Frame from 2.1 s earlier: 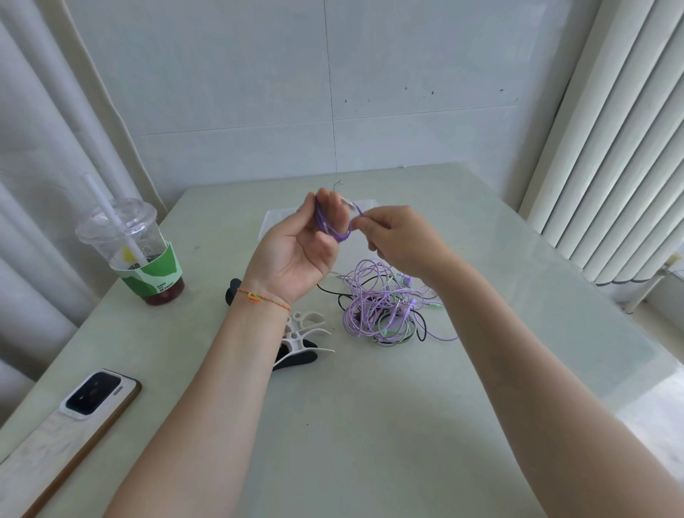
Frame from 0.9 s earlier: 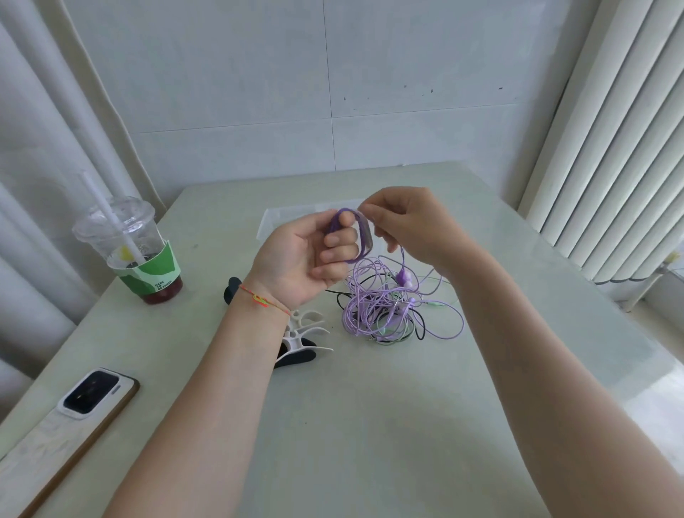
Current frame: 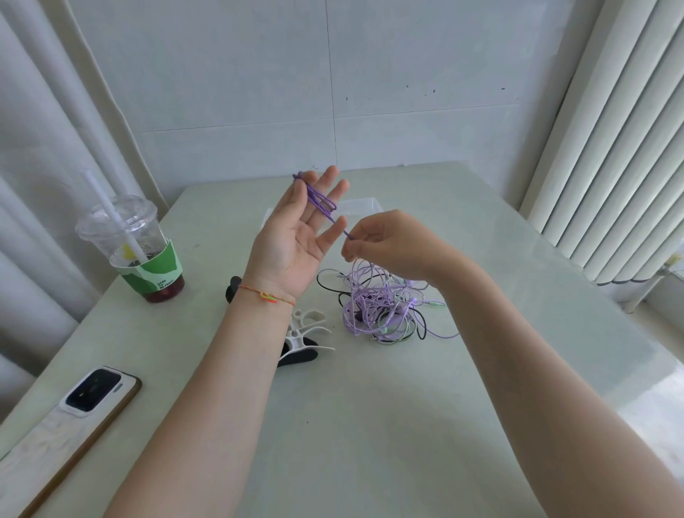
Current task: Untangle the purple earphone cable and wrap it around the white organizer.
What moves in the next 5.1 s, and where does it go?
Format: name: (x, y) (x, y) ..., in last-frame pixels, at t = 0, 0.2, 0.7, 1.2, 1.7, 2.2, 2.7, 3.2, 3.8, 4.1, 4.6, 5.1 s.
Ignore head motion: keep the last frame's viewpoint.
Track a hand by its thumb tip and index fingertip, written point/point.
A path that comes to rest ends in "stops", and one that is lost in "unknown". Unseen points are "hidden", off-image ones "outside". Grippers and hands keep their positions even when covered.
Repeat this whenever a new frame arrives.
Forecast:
dark purple earphone cable: (321, 200) (320, 200) (343, 234) (357, 244) (337, 238) (343, 245) (342, 245) (330, 285) (341, 323) (351, 298) (343, 305) (345, 301)
left hand: (306, 182)/(318, 176) (313, 189)/(328, 186) (340, 232)/(352, 242) (346, 238)/(354, 259) (325, 227)/(335, 245) (336, 224)/(342, 245) (335, 228)/(331, 239) (323, 263)/(311, 269) (329, 292)/(332, 302) (286, 282)/(299, 283) (309, 311)/(296, 315) (280, 287)/(279, 261)
right hand: (350, 245)/(343, 253) (362, 252)/(361, 256) (359, 246)/(351, 246) (368, 249)/(352, 236) (360, 249)/(357, 222) (358, 228)/(345, 226) (353, 240)/(343, 226) (330, 271)/(334, 255) (341, 303)/(337, 301) (370, 283)/(367, 280) (362, 288)/(357, 283) (364, 286)/(360, 282)

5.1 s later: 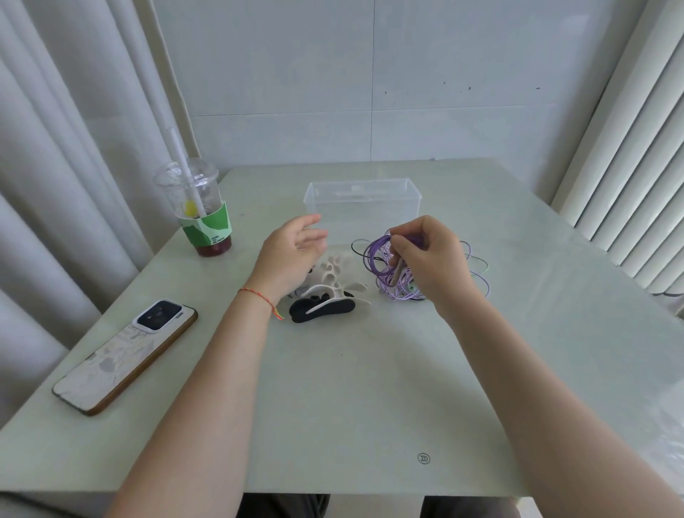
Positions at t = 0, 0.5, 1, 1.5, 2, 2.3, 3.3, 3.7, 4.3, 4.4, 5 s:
dark purple earphone cable: (381, 256) (370, 257) (365, 257) (363, 265) (357, 285) (358, 292) (359, 282) (363, 280) (376, 247) stops
white cable organizer: hidden hidden hidden (323, 255) (346, 243) (350, 239) (350, 232) (352, 234) (355, 253) (359, 254) (371, 265)
left hand: (322, 242)/(323, 220) (308, 264)/(310, 249) (299, 260)/(305, 258) (322, 220)/(326, 228) (345, 232)/(341, 224) (341, 233)/(338, 219) (350, 251)/(357, 221) (357, 249)/(352, 230) (365, 253)/(366, 244) (367, 252)/(371, 245) (374, 248)/(381, 260)
right hand: (399, 243)/(395, 240) (388, 242)/(383, 238) (384, 244)/(380, 240) (380, 249)/(376, 244) (366, 263)/(363, 261) (366, 275)/(360, 273) (370, 264)/(353, 249) (373, 264)/(357, 251) (390, 230)/(379, 223) (396, 228)/(383, 220) (393, 234)/(378, 226)

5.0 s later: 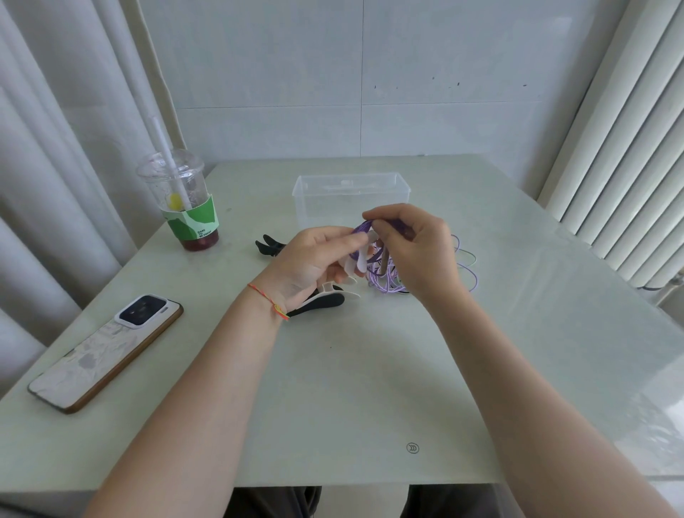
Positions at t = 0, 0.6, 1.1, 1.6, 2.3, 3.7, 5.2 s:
dark purple earphone cable: (367, 239) (360, 242) (360, 239) (361, 243) (361, 245) (349, 243) (337, 204)
white cable organizer: (360, 256) (344, 250) (343, 236) (344, 246) (342, 244) (345, 237) (339, 196)
left hand: (363, 239)/(370, 252) (356, 238)/(349, 217) (357, 247)/(342, 216) (358, 258)/(360, 231) (359, 257)/(349, 233) (343, 237)/(335, 228) (324, 178)/(322, 173)
right hand: (382, 226)/(367, 217) (378, 231)/(366, 220) (377, 229)/(373, 217) (368, 236)/(362, 227) (371, 236)/(363, 229) (369, 244)/(364, 232) (360, 203)/(363, 207)

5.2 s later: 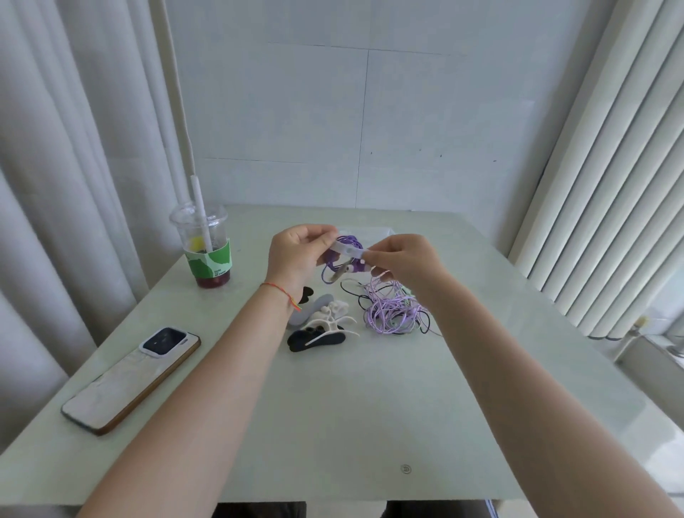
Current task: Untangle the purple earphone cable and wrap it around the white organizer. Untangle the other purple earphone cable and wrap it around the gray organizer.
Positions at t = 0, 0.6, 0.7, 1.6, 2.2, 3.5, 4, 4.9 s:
dark purple earphone cable: (345, 256) (337, 232) (330, 254) hidden hidden hidden hidden hidden
white cable organizer: (347, 250) (337, 228) (329, 248) hidden hidden hidden hidden hidden
tangle of light purple, black and green earphones: (395, 310) (395, 310) (395, 310) (394, 308) (378, 291) (379, 299) (382, 302) (385, 293)
left hand: (336, 236)/(335, 231) (304, 241)/(314, 231) (304, 246)/(315, 235) (365, 264)/(374, 262) (357, 246)/(357, 246) (369, 249)/(366, 255) (377, 248)/(377, 252) (375, 245)/(387, 254)
right hand: (365, 257)/(367, 260) (353, 227)/(352, 232) (342, 245)/(347, 248) (387, 279)/(389, 280) (398, 263)/(393, 262) (425, 217)/(420, 209) (387, 243)/(373, 241) (420, 207)/(413, 210)

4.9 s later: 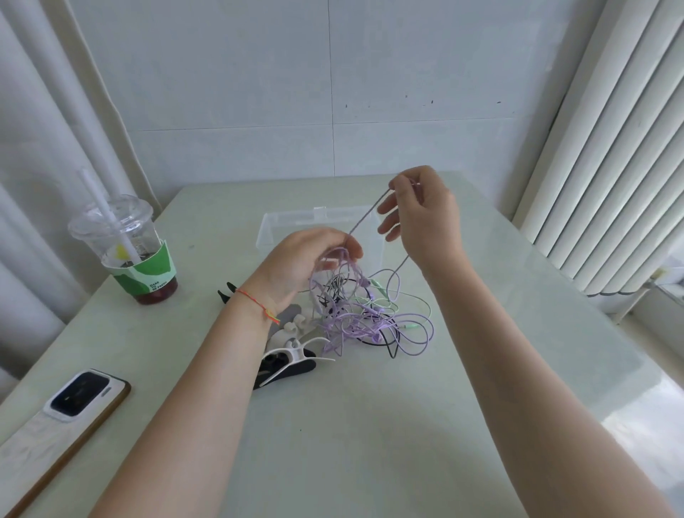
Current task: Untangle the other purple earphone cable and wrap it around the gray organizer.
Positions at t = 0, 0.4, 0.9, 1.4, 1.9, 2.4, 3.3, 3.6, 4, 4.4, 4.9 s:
left hand: (344, 242)/(361, 254) (336, 241)/(349, 233) (258, 208)/(271, 222) (368, 266)/(375, 276) (313, 207)/(337, 223) (333, 237)/(333, 239) (340, 245)/(341, 258) (340, 238)/(341, 250) (328, 240)/(323, 254) (333, 227)/(342, 231) (349, 256)/(356, 263)
right hand: (403, 184)/(394, 188) (402, 194)/(392, 198) (384, 224)/(379, 229) (382, 173)/(372, 196) (341, 264)/(333, 260) (354, 224)/(355, 242) (403, 230)/(417, 243) (370, 239)/(347, 237) (397, 185)/(392, 194) (347, 227)/(352, 237) (451, 174)/(443, 172)

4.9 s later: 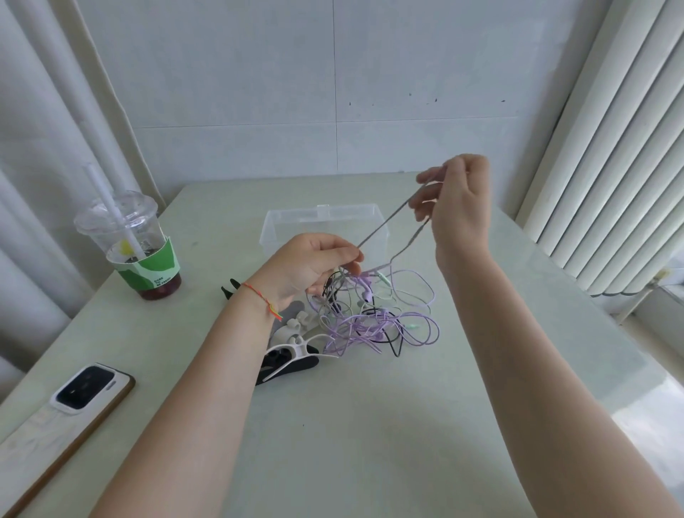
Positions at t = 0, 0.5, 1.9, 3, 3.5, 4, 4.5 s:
left hand: (353, 254)/(360, 260) (354, 247)/(357, 250) (321, 252)/(324, 249) (354, 269)/(347, 270) (361, 277)/(358, 275) (350, 270)/(350, 281) (323, 250)/(339, 238)
right hand: (455, 172)/(447, 170) (370, 225)/(350, 224) (381, 268)/(386, 270) (369, 239)/(370, 250) (378, 242)/(374, 252) (368, 248)/(365, 260) (408, 234)/(410, 228)

